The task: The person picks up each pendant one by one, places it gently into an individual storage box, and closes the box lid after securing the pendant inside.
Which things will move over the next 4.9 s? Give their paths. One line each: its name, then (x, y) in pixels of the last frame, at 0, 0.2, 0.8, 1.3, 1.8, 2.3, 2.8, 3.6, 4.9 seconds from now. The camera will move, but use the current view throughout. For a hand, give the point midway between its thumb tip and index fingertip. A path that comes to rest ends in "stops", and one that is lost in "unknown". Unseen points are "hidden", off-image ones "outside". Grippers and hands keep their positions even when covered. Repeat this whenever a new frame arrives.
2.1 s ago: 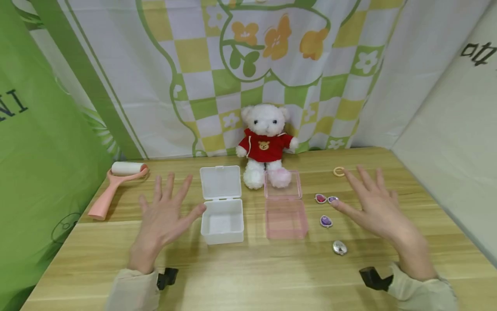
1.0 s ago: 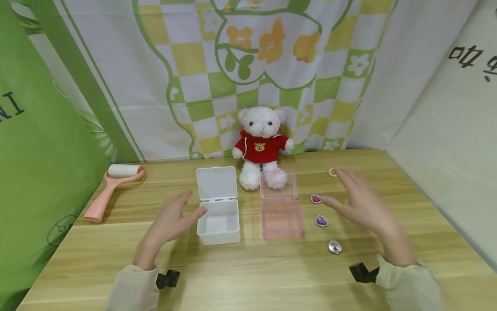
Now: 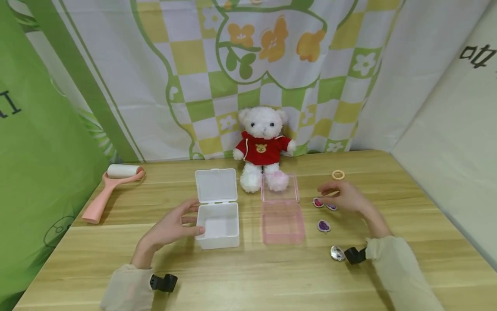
red gem pendant: (318, 203) (318, 203) (318, 203) (318, 202) (320, 191) (300, 188) (255, 198) (211, 213) (206, 233)
left hand: (207, 213) (207, 214) (208, 221) stops
right hand: (321, 195) (319, 197) (317, 201) (317, 203) (319, 192) (300, 190) (258, 200) (213, 216) (214, 235)

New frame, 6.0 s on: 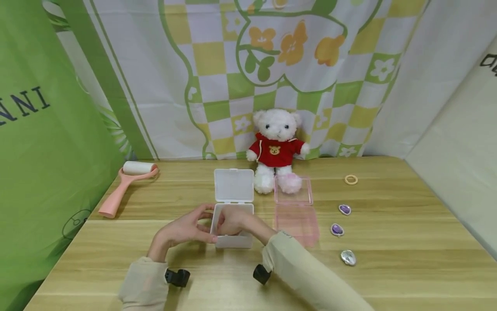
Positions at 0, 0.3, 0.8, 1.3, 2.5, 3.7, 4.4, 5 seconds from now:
purple gem pendant: (345, 209) (345, 209) (345, 209) (345, 209) (345, 209) (343, 209) (344, 209) (336, 199)
right hand: (225, 232) (221, 219) (244, 202) (296, 201) (357, 204) (345, 208) (345, 209) (336, 200)

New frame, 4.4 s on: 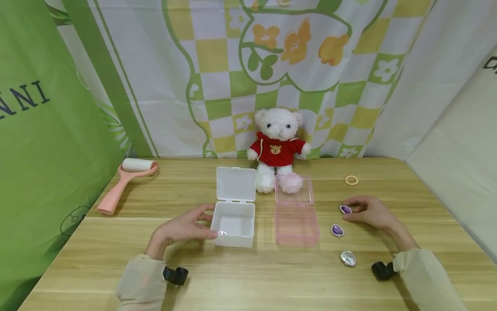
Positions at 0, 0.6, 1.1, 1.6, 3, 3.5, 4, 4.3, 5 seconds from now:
purple gem pendant: (346, 209) (338, 200) (316, 191) (287, 194) (231, 210) (226, 218) (222, 225) stops
right hand: (345, 209) (337, 200) (317, 194) (290, 196) (233, 213) (229, 222) (229, 227) stops

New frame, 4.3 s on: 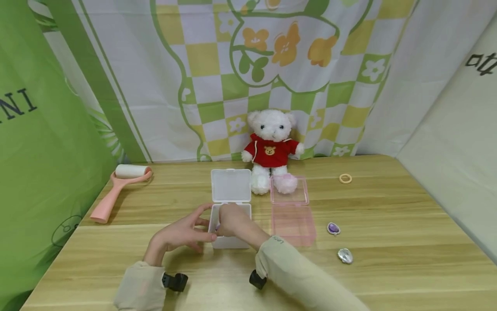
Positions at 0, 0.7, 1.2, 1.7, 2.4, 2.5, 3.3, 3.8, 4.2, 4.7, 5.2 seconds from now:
purple gem pendant: (333, 228) (333, 228) (333, 228) (333, 228) (333, 228) (333, 228) (333, 228) (333, 229) (331, 226) (329, 224) (328, 215)
left hand: (219, 218) (219, 218) (210, 209) (259, 201) (289, 219) (289, 219) (285, 220) stops
right hand: (224, 230) (224, 228) (224, 212) (285, 187) (334, 206) (335, 207) (335, 218) (334, 227) (331, 226) (330, 224) (330, 215)

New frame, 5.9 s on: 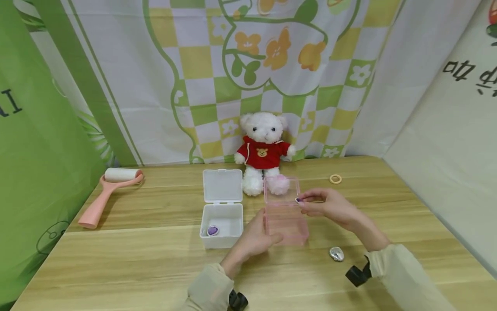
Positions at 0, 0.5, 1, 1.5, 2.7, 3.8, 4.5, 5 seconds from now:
purple gem pendant: (299, 200) (277, 209) (271, 221) (271, 229) stops
right hand: (302, 202) (281, 211) (275, 225) (276, 230) (315, 218) (342, 245) (339, 254) (337, 251)

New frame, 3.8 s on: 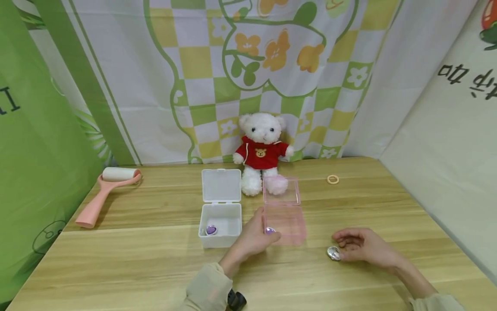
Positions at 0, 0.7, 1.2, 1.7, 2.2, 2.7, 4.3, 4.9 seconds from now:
silver oval pendant: (334, 253) (334, 253) (332, 251) (327, 235) (305, 207) (289, 206) (277, 226) (278, 227)
right hand: (340, 245) (336, 253) (335, 251) (331, 235) (308, 208) (293, 208) (287, 227) (265, 207)

